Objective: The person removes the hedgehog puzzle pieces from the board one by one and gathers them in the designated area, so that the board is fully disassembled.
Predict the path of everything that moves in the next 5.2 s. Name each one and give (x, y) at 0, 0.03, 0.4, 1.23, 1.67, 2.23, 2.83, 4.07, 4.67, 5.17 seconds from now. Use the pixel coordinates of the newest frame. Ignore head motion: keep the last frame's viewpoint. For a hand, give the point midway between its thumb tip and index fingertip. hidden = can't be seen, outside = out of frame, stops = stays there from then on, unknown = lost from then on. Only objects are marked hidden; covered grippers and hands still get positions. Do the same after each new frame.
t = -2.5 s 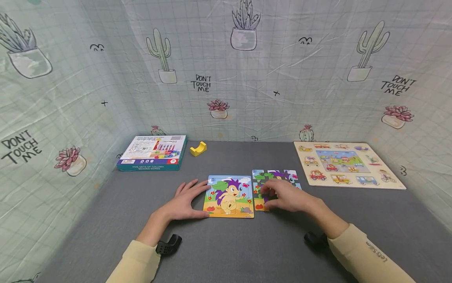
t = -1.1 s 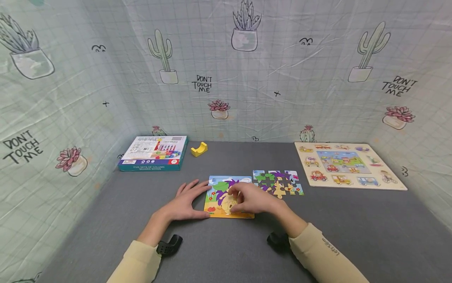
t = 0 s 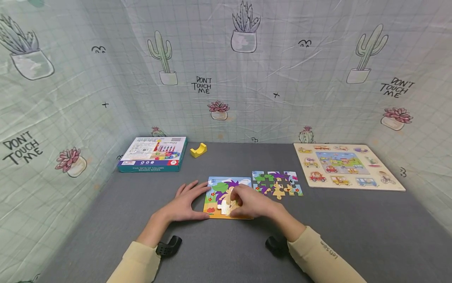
tan hedgehog belly puzzle piece: (227, 208) (227, 208) (227, 206) (228, 204) (230, 201) (244, 195) (261, 193) (281, 203) stops
right hand: (229, 209) (229, 209) (230, 206) (229, 203) (232, 198) (247, 194) (264, 191) (282, 202) (281, 204) (281, 206)

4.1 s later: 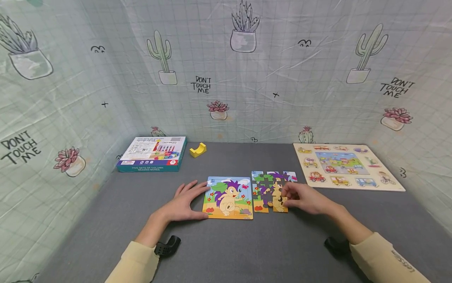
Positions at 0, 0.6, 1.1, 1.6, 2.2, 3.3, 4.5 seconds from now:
right hand: (282, 202) (281, 204) (280, 207) (281, 208) (279, 199) (246, 189) (239, 203)

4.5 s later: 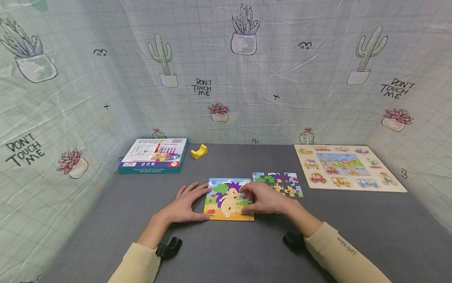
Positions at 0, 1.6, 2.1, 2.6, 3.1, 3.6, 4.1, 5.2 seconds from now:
corner puzzle piece with gray rock: (246, 212) (245, 210) (248, 205) (267, 199) (287, 200) (299, 206) stops
right hand: (240, 204) (241, 203) (248, 198) (267, 193) (287, 194) (298, 199) (301, 203) (299, 208)

